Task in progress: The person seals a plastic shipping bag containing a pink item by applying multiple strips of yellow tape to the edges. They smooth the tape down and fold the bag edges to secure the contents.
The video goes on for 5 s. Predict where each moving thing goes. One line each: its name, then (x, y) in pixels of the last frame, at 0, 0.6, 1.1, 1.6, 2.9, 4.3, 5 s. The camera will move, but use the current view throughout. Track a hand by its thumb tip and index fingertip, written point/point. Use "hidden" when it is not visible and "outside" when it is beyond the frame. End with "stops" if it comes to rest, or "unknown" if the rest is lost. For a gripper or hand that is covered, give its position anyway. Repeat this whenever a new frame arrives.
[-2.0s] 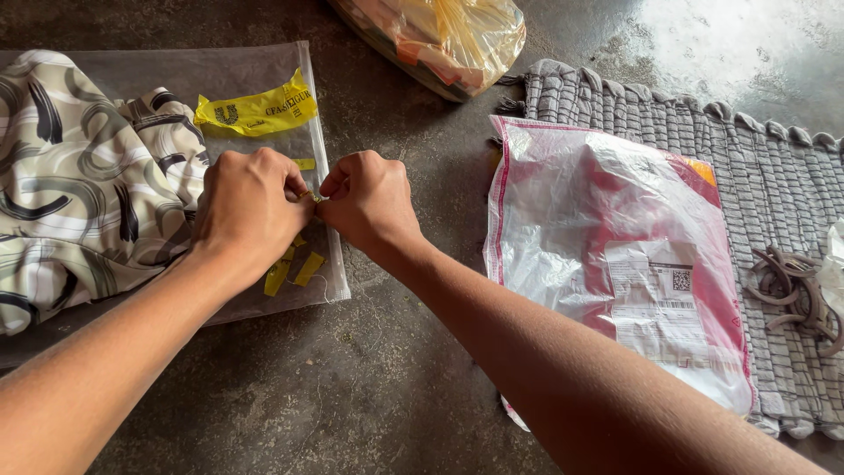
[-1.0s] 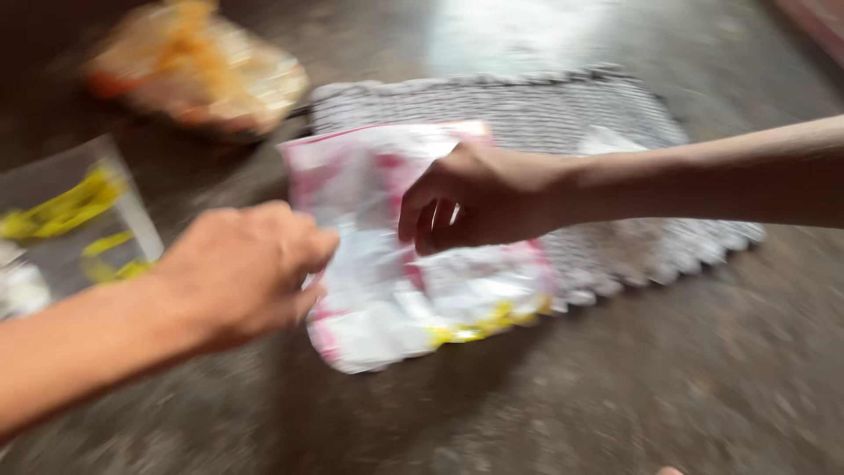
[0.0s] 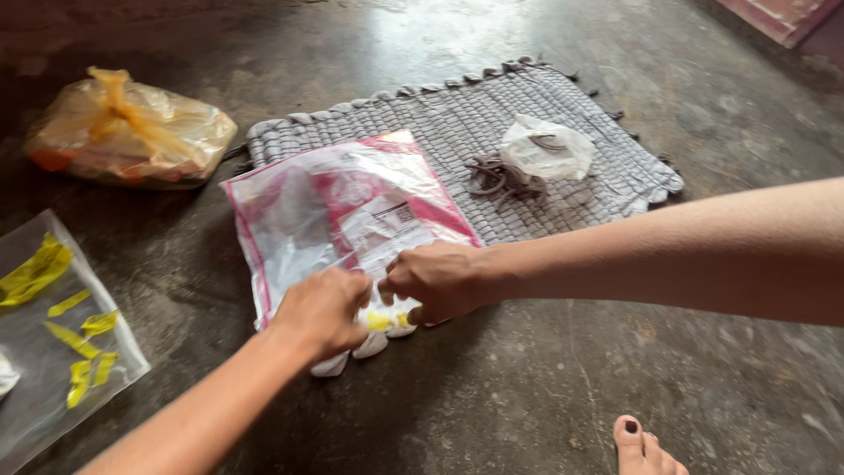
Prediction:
pink and white plastic shipping bag: (348, 240) (359, 209) (367, 176) (265, 125) (283, 262) (284, 273) (283, 274)
left hand: (355, 324)/(358, 303) (371, 184)/(367, 151) (340, 113)/(330, 116) outside (346, 324)/(335, 313) (357, 368)/(347, 347) (344, 368)/(340, 290)
right hand: (414, 320)/(390, 301) (385, 198)/(381, 184) (356, 118)/(357, 103) outside (370, 323)/(340, 309) (368, 329)/(370, 338) (368, 341)/(362, 344)

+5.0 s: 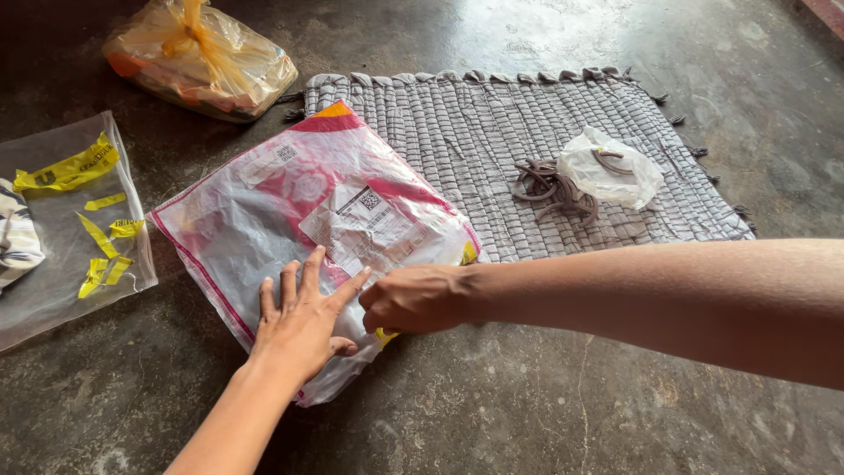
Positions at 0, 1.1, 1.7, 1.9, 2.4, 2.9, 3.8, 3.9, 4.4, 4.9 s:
left hand: (350, 350)/(368, 270) (321, 338)/(373, 266) (345, 356)/(371, 266) (343, 354)/(370, 268) (348, 357)/(371, 266) (347, 358)/(371, 266) (345, 353)/(370, 264) (343, 352)/(371, 265) (351, 316)/(362, 282) (362, 321)/(368, 303)
right hand: (382, 331)/(376, 332) (385, 339)/(384, 331) (381, 341)/(384, 326) (382, 342)/(375, 325) (413, 332)/(406, 320) (387, 337)/(387, 315) (374, 345)/(376, 321) (376, 343)/(372, 324) (397, 297)/(404, 287) (403, 317)/(389, 304)

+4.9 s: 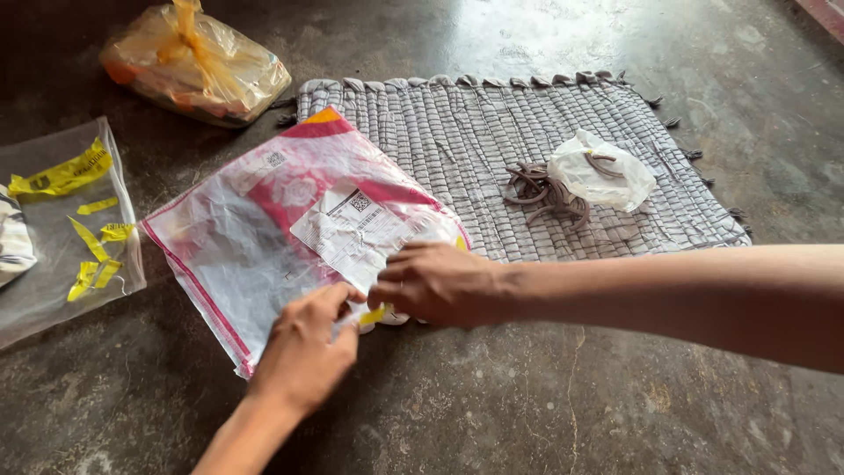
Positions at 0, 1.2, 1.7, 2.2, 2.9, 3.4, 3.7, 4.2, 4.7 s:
pink and white plastic shipping bag: (306, 235) (293, 216) (290, 215) (295, 213) (279, 213) (278, 216) (279, 213) (278, 219) (270, 216)
left hand: (348, 322)/(355, 304) (345, 259)/(355, 265) (348, 275)/(358, 257) (350, 255)/(341, 250) (329, 267)/(326, 255) (356, 266)/(335, 238) (355, 267)/(318, 232) (338, 258)/(325, 245) (343, 267)/(303, 257)
right hand: (389, 317)/(376, 305) (362, 265)/(351, 256) (350, 257)/(360, 241) (360, 231)/(374, 236) (355, 252)/(361, 246) (360, 257)/(358, 255) (372, 256)/(365, 253) (357, 244)/(355, 244) (350, 235)/(348, 230)

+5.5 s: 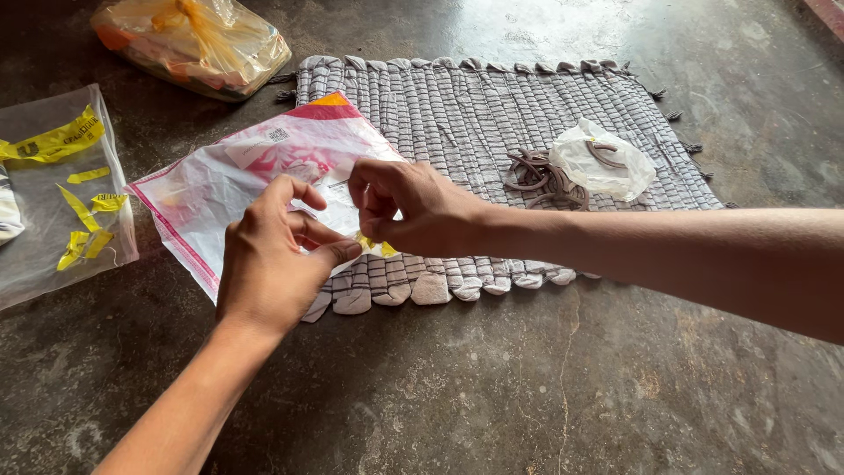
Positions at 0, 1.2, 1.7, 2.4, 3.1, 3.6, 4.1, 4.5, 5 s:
pink and white plastic shipping bag: (270, 191) (270, 192) (273, 193) (297, 163) (315, 155) (318, 164) (304, 177) stops
left hand: (350, 248)/(319, 210) (343, 249)/(324, 224) (342, 246)/(325, 229) (340, 195)/(341, 189) (329, 174)/(334, 175) (311, 169)/(321, 190) (332, 200)/(329, 203) (345, 218)/(341, 216) (306, 212)/(312, 222)
right hand: (371, 232)/(367, 208) (368, 259)/(350, 242) (365, 245)/(371, 213) (360, 209)/(361, 199) (356, 205)/(360, 189) (377, 187)/(391, 158) (349, 232)/(383, 222) (364, 223)/(390, 220) (362, 221)/(381, 217)

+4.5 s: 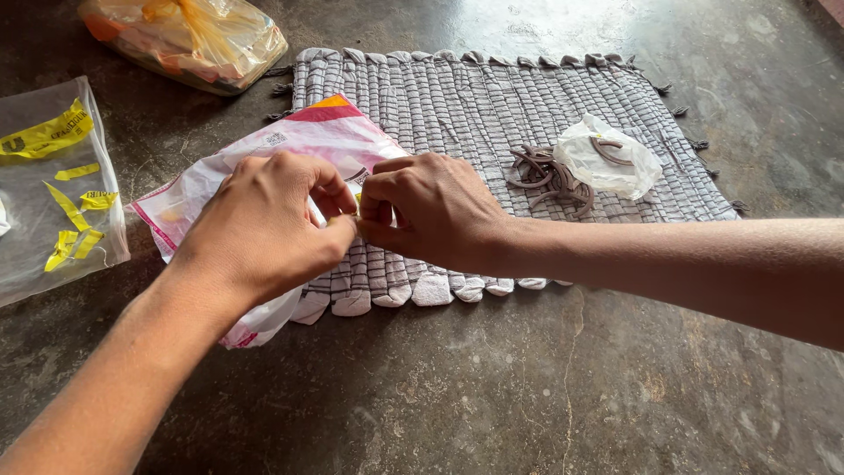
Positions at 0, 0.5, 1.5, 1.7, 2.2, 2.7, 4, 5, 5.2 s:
pink and white plastic shipping bag: (293, 182) (296, 179) (282, 207) (290, 208) (291, 211) (288, 212) (280, 224) stops
left hand: (342, 220)/(338, 218) (302, 213)/(308, 223) (329, 214)/(333, 232) (335, 217)/(337, 231) (343, 229)/(348, 243) (339, 213)/(339, 230) (354, 286)/(343, 275) (360, 266)/(362, 269) (345, 255)/(329, 252)
right hand: (363, 225)/(389, 221) (360, 222)/(380, 219) (342, 252)/(387, 234) (309, 268)/(373, 279) (334, 269)/(358, 280) (357, 254)/(370, 255) (368, 269)/(356, 258) (370, 254)/(368, 216) (377, 250)/(372, 237)

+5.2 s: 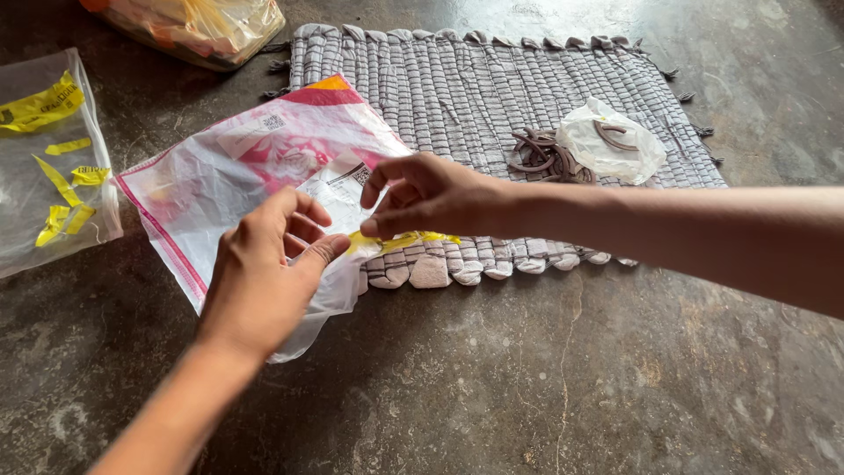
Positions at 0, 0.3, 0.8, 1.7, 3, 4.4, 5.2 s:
pink and white plastic shipping bag: (274, 201) (276, 205) (282, 200) (281, 207) (278, 206) (279, 220) (270, 214)
left hand: (344, 236)/(327, 233) (339, 246)/(340, 246) (361, 250)/(353, 246) (351, 238)/(346, 251) (359, 230)/(332, 241) (358, 287)/(354, 287) (367, 280)/(343, 244)
right hand: (377, 231)/(371, 218) (379, 256)/(376, 230) (383, 253)/(378, 243) (376, 260)/(377, 246) (383, 252)/(395, 241) (362, 261)/(366, 268) (366, 255)/(350, 234)

